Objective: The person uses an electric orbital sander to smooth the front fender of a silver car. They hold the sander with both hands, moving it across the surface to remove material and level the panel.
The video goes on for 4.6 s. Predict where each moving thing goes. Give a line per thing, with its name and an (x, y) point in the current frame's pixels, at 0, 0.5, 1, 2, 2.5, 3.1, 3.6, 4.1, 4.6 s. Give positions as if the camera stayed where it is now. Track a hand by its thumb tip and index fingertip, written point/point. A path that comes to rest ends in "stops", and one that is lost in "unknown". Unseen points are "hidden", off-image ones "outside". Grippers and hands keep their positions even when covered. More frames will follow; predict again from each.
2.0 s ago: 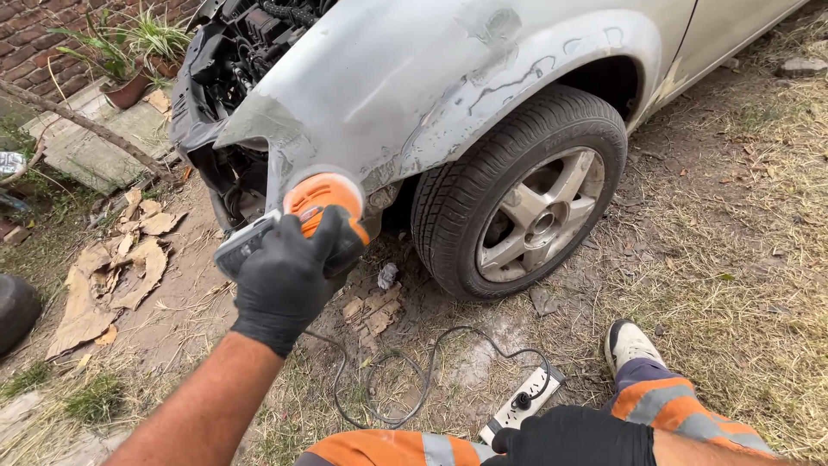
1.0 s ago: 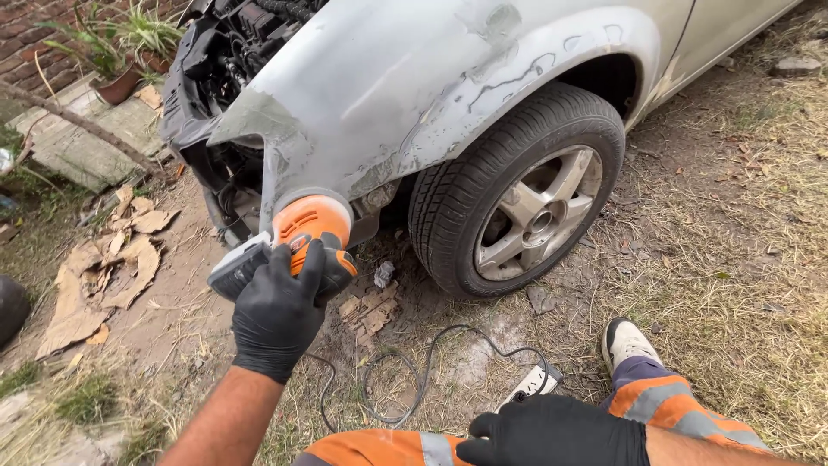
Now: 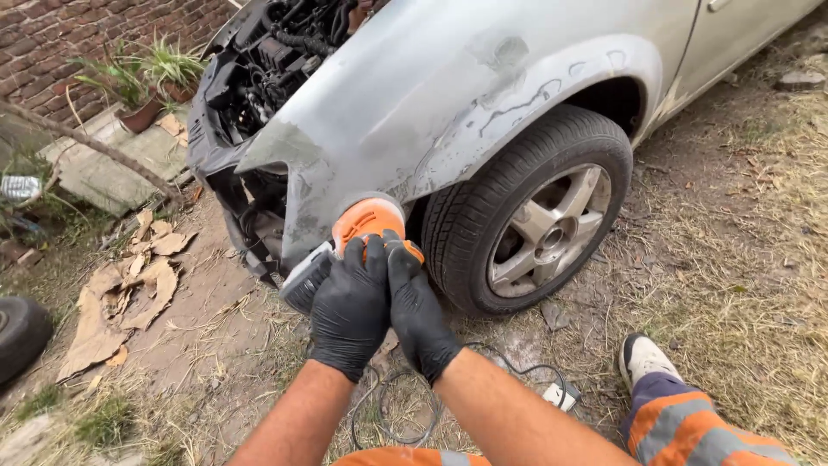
orange and black orbital sander: (362, 247) (371, 252) (369, 263) (335, 254) (311, 253) (294, 252) (327, 255) (292, 268) (351, 244)
left hand: (385, 261)/(374, 236) (396, 286)/(389, 247) (397, 309)/(385, 257) (346, 285)/(318, 240) (316, 281)/(321, 249) (316, 278)/(316, 247) (353, 275)/(376, 250) (310, 296)/(318, 271) (392, 256)/(417, 234)
right hand: (381, 233)/(386, 231) (385, 256)/(387, 244) (388, 268)/(393, 263) (354, 272)/(335, 254) (357, 298)/(351, 303) (406, 317)/(404, 339) (417, 321)/(417, 341) (419, 326)/(423, 343) (418, 328)/(422, 343)

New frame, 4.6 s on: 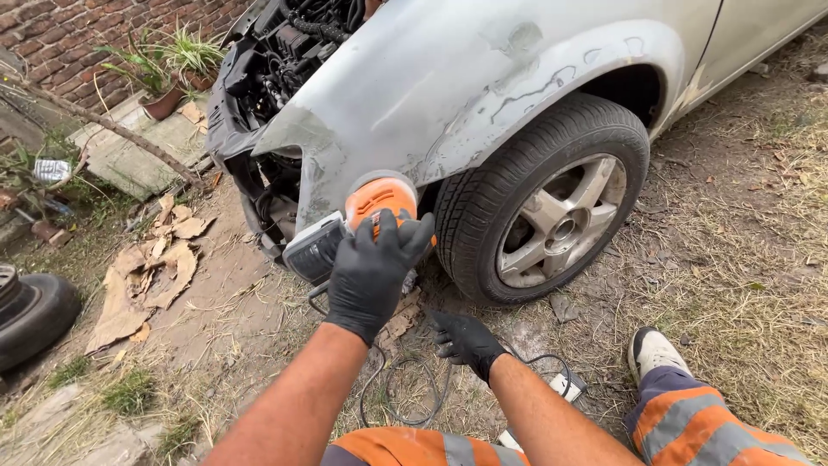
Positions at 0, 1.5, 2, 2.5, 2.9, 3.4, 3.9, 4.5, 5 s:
orange and black orbital sander: (369, 224) (316, 242) (356, 220) (321, 237) (362, 213) (335, 236) (340, 220) (351, 227) (354, 223)
left hand: (409, 238)/(434, 215) (321, 262)/(353, 237) (400, 225)/(418, 201) (346, 257)/(352, 231) (405, 221)/(412, 189) (356, 262)/(347, 229) (362, 238)/(374, 204) (369, 244)/(389, 212) (371, 241)/(385, 204)
right hand: (431, 314)/(435, 329) (463, 334)/(465, 349) (437, 284)/(430, 310) (349, 290)/(362, 251) (400, 225)/(400, 211) (350, 268)/(348, 248) (361, 264)/(367, 235) (386, 266)/(384, 257) (378, 257)/(379, 252)

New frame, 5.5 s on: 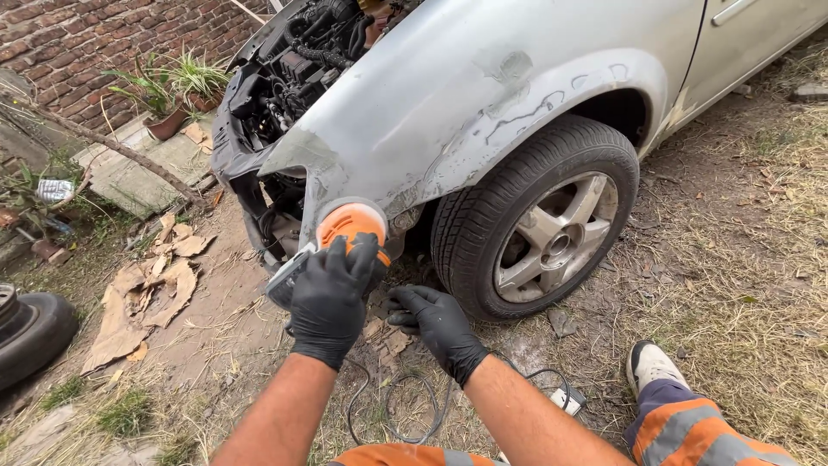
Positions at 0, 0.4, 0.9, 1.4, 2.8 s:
orange and black orbital sander: (342, 247) (371, 230) (368, 230) (394, 201) (368, 219)
left hand: (360, 266)/(373, 240) (410, 236)/(422, 206) (397, 237)/(416, 210) (413, 207)/(416, 171) (380, 266)/(339, 205)
right hand: (394, 290)/(389, 294) (410, 262)/(400, 266) (411, 241)/(407, 245) (427, 203)/(425, 208) (367, 236)/(377, 213)

